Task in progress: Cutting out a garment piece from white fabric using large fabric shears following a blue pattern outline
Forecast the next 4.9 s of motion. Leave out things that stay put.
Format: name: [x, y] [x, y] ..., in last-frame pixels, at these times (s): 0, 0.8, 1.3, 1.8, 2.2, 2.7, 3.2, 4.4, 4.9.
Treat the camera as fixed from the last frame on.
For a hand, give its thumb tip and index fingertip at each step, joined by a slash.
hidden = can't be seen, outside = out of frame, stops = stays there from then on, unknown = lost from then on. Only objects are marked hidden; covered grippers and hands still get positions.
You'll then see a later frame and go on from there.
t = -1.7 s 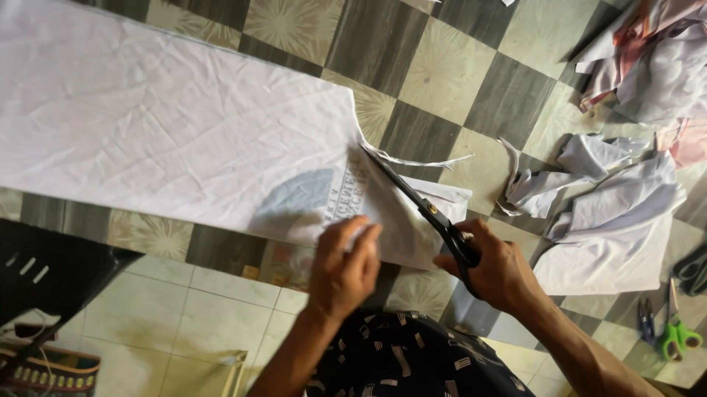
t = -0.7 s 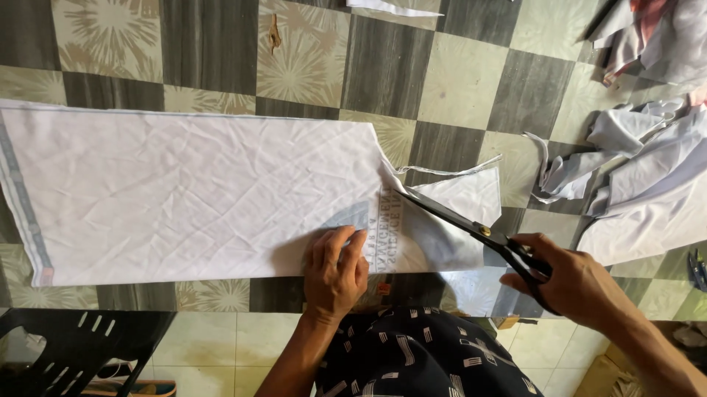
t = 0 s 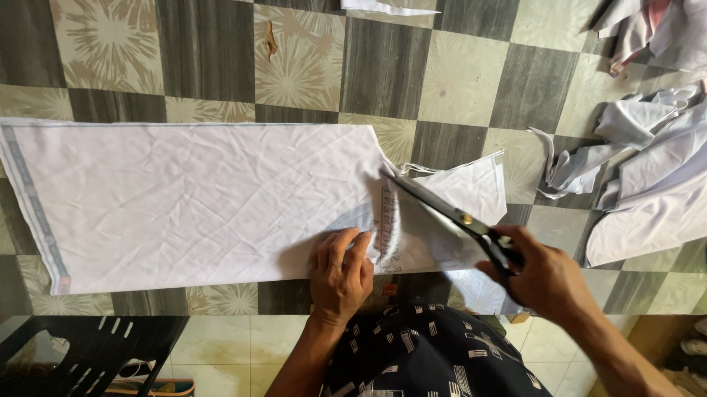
large black fabric shears: [464, 221] [576, 241] [582, 242] [515, 215] [491, 204] [452, 210] [465, 224] [440, 228] [423, 229]
white garment piece with blue print: [249, 204] [269, 206] [291, 215] [280, 215] [262, 218] [261, 206] [253, 204] [252, 203] [248, 200]
left hand: [356, 248]/[367, 234] [490, 204]/[490, 187] [505, 204]/[508, 200] [469, 232]/[473, 219] [385, 224]/[380, 204] [381, 223]/[383, 202] [376, 225]/[380, 201] [374, 225]/[379, 203] [371, 223]/[377, 205]
right hand: [482, 268]/[495, 229] [582, 310]/[594, 268] [598, 308]/[600, 265] [547, 265]/[548, 220] [527, 250]/[524, 204] [471, 256]/[477, 219] [480, 272]/[487, 234] [440, 279]/[457, 252] [417, 275]/[437, 252]

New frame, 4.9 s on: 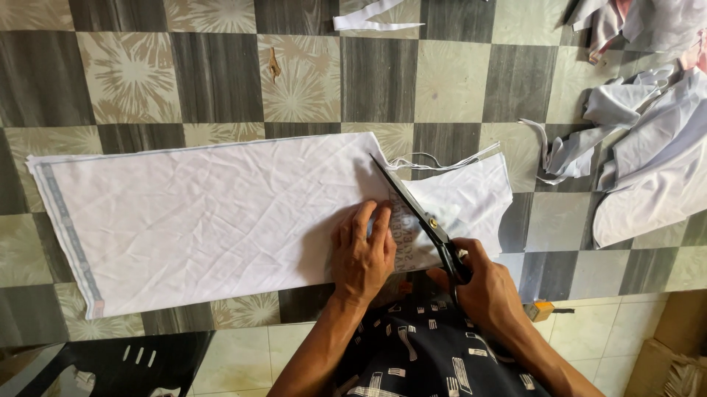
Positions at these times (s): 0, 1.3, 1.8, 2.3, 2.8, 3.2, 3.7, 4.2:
large black fabric shears: [433, 226] [408, 213] [479, 238] [577, 267] [666, 284] [688, 276] [688, 272] [677, 262]
white garment piece with blue print: [265, 215] [258, 217] [260, 212] [237, 197] [237, 197] [237, 197] [237, 197] [288, 197]
thin white armhole trimmings: [435, 167] [435, 167] [417, 159] [411, 105] [550, 152] hidden hidden hidden
bent white fabric strip: [373, 11] [373, 11] [373, 11] outside [643, 83] outside hidden hidden
crumpled white fabric scraps: [594, 121] [594, 121] [594, 121] [594, 121] [653, 84] outside hidden hidden
large white fabric offcut: [656, 171] [656, 171] [656, 171] [656, 171] [656, 171] [671, 175] outside outside
left hand: [383, 224]/[387, 206] [373, 229]/[385, 210] [401, 180]/[397, 153] [449, 37]/outside [608, 103]/[634, 81] outside outside [564, 221]/[542, 181]
right hand: [432, 271]/[448, 247] [398, 261]/[420, 242] [468, 293]/[475, 272] [559, 314]/[556, 298] [647, 322]/[646, 309] [679, 313]/[670, 301] [672, 313]/[670, 298] [666, 305]/[660, 288]

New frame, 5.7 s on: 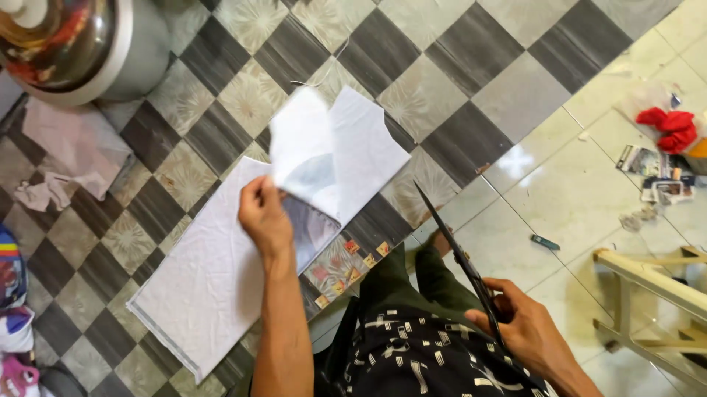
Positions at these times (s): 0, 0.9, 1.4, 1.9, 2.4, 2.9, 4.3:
large black fabric shears: [461, 257] [385, 277] [380, 254] [383, 244] [376, 261] [353, 252] [342, 206]
white garment piece with blue print: [243, 254] [257, 220] [267, 216] [267, 213] [278, 212] [280, 210] [304, 215]
left hand: [269, 179]/[270, 178] [327, 220]/[334, 211] [326, 219]/[337, 210] [325, 220]/[337, 211] [327, 218]/[336, 212] [319, 216]/[328, 213] [296, 201]/[282, 197]
right hand: [466, 311]/[477, 283] [376, 327]/[390, 294] [364, 295]/[393, 266] [373, 286]/[399, 256] [358, 294]/[386, 277] [323, 274]/[356, 262] [298, 214]/[322, 217]

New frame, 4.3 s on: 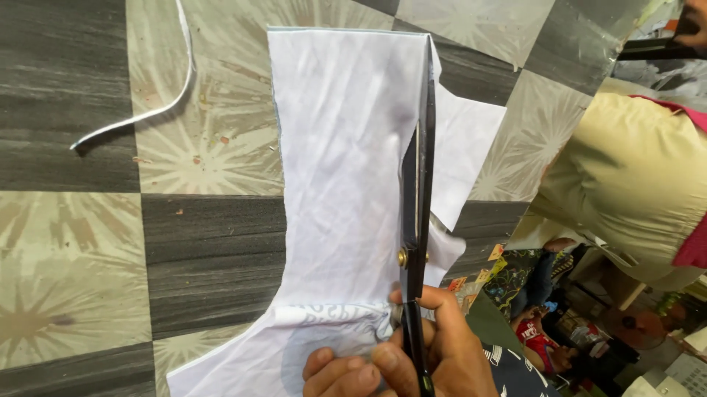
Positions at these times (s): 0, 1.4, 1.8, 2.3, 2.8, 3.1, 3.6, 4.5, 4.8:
large black fabric shears: [413, 257] [646, 281] [607, 260] [541, 283] [521, 263] [516, 263] [514, 273] [502, 265] [496, 274]
white garment piece with blue print: [331, 287] [376, 375] [376, 375] outside [345, 391] [337, 388] [334, 385] [333, 384] [327, 385]
right hand: [383, 338]/[400, 296] [615, 356]/[612, 317] [596, 329]/[594, 289] [571, 347]/[555, 290] [551, 327]/[543, 270] [545, 324]/[538, 272] [540, 341]/[536, 288] [522, 327]/[530, 277] [508, 339]/[516, 295]

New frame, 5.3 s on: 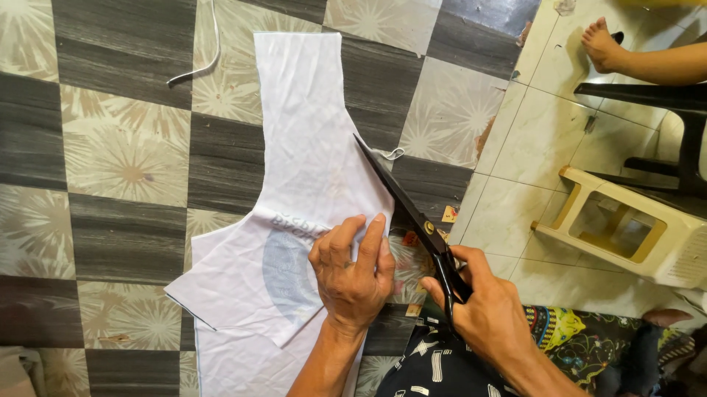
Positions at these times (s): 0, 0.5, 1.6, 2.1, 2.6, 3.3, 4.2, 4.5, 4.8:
large black fabric shears: [428, 229] [418, 230] [382, 226] [371, 223] [375, 221] [354, 199] [450, 231] [542, 122] outside
white garment piece with blue print: [282, 276] [278, 273] [262, 273] [259, 276] [256, 280] [251, 273] [258, 315] [262, 348] [294, 302]
left hand: [380, 238]/[380, 218] [375, 250]/[376, 229] [345, 283]/[353, 247] [334, 293]/[341, 250] [324, 298]/[333, 254] [308, 309]/[322, 261] [320, 297]/[318, 261] [275, 339]/[264, 319] [269, 347]/[254, 363]
right hand: [426, 286]/[450, 252] [413, 290]/[441, 255] [372, 287]/[397, 264] [357, 285]/[380, 265] [365, 286]/[393, 257] [337, 257]/[365, 245] [468, 283]/[476, 251] [547, 187]/[552, 159] [548, 45]/[547, 20]

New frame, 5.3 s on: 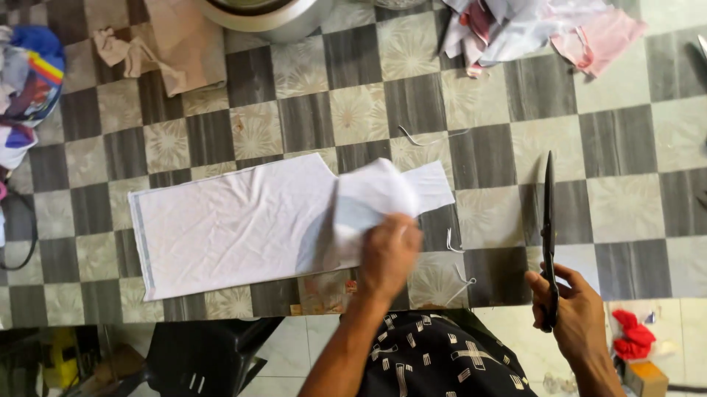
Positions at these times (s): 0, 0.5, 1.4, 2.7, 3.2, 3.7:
large black fabric shears: [548, 234] [547, 200] [531, 170] hidden hidden hidden
white garment piece with blue print: [282, 221] [288, 222] [303, 217] [227, 178] [128, 42] [128, 42]
blue and red printed jersey fabric: [35, 75] [35, 75] [35, 75] [35, 75] [35, 76] [118, 186]
left hand: [406, 230]/[406, 224] [446, 215]/[423, 203] [168, 282]/[156, 302] [156, 171]/[176, 175] [53, 102]/[15, 92] [152, 222]/[139, 210]
right hand: [530, 275]/[540, 266] [533, 243]/[557, 227] [474, 208]/[494, 186] unknown

